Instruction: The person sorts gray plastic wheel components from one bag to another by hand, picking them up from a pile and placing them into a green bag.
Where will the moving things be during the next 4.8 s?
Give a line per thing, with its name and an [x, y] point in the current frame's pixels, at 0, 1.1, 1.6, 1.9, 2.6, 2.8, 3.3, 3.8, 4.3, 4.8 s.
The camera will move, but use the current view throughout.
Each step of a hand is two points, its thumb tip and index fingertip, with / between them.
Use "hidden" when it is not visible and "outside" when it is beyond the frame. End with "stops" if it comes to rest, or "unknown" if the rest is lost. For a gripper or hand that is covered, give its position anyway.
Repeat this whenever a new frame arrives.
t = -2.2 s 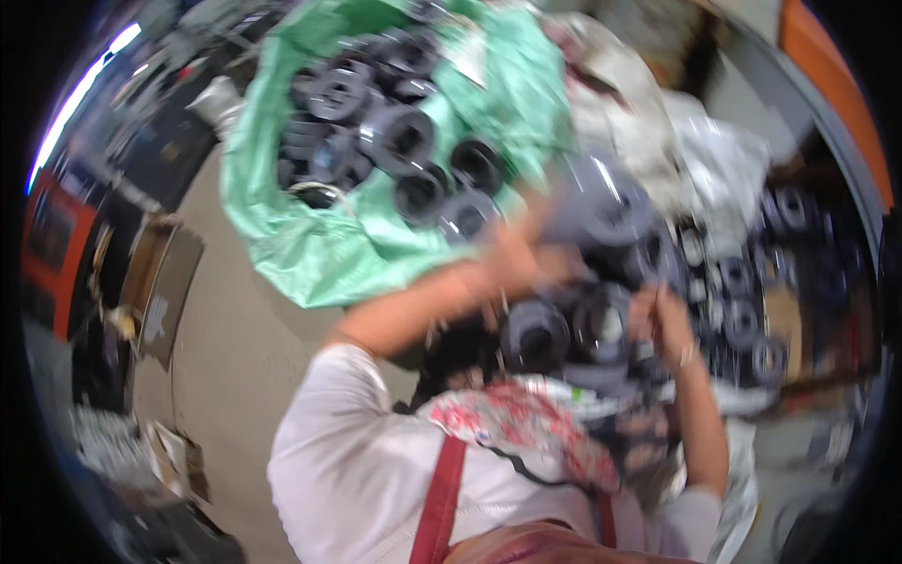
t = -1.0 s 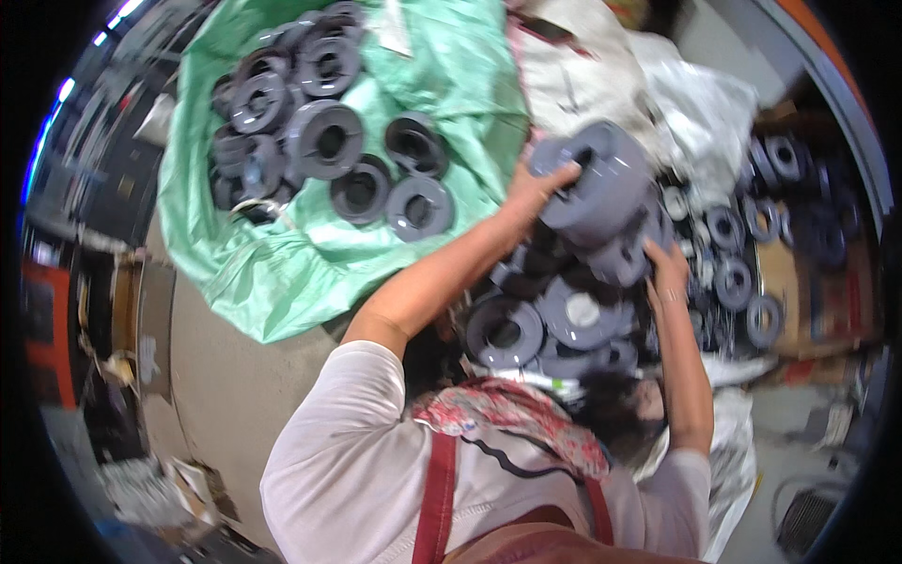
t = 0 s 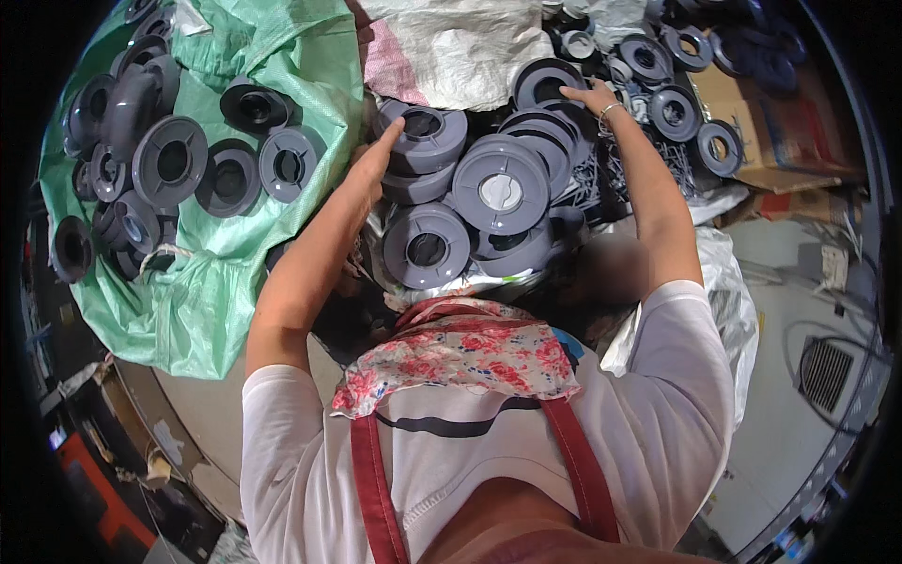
tall stack of gray plastic wheels: [490, 162] [498, 177] [515, 151] [171, 154] hidden hidden hidden hidden hidden hidden
gray plastic wheel: [510, 250] [510, 250] [510, 250] [510, 250] [510, 250] [508, 240] [516, 237] [513, 239] [453, 268] hidden
gray plastic wheel: hidden hidden hidden [543, 275] [543, 275] [543, 275] [543, 275] [535, 281] [459, 348] [391, 364]
left hand: [403, 123]/[389, 141] [415, 197]/[449, 193] [371, 193]/[412, 175] [148, 202]/[181, 138] [420, 238]/[407, 168] [425, 227]/[411, 161] [427, 237]/[400, 183] [218, 157]/[200, 111] [439, 252]/[443, 211] [318, 250]/[275, 143]
right hand: [560, 91]/[594, 80] [587, 124]/[570, 129] [651, 106]/[629, 90] outside [545, 234]/[540, 174] [527, 232]/[551, 191] [539, 220]/[562, 215] [549, 208]/[564, 207] [525, 192]/[524, 216] [499, 275]/[488, 239]

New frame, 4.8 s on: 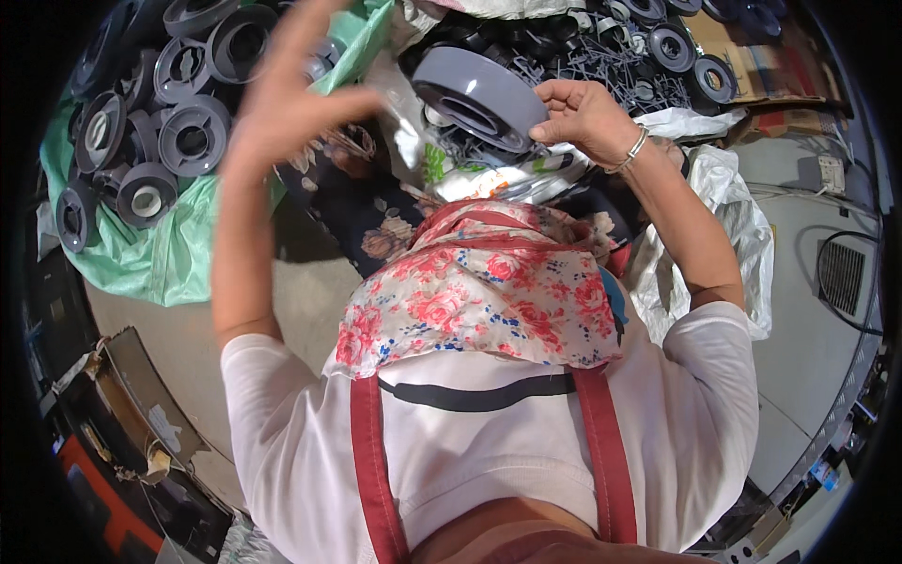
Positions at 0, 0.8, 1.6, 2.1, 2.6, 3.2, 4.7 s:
green woven bag: [176, 141] [176, 141] [179, 121] [192, 73] [219, 55] [141, 41] hidden
gray plastic wheel: [479, 99] [453, 165] hidden hidden hidden hidden hidden
left hand: [360, 77]/outside [453, 162]/[434, 129] [317, 117]/[283, 102] [352, 127]/[333, 137] [358, 160]/[342, 143] [224, 178]/[222, 198] unknown
right hand: [538, 132]/[521, 105] [513, 82]/[497, 111] [584, 150]/[592, 144] [626, 185]/[627, 169] [630, 205]/[620, 184] outside unknown

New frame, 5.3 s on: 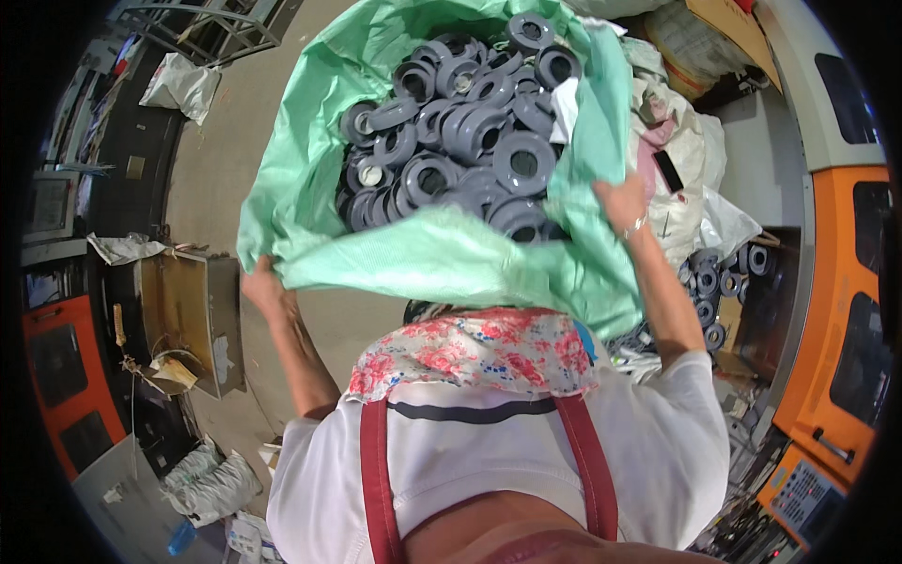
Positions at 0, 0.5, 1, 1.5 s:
green woven bag: [451, 169] [424, 179] [508, 159] [489, 163]
left hand: [270, 258]/[266, 250] [240, 231]/[239, 224] [246, 238]/[241, 230] [292, 257]/[283, 250]
right hand: [600, 179]/[602, 177] [677, 198]/[683, 196] [729, 72]/[730, 76] [669, 119]/[676, 122]

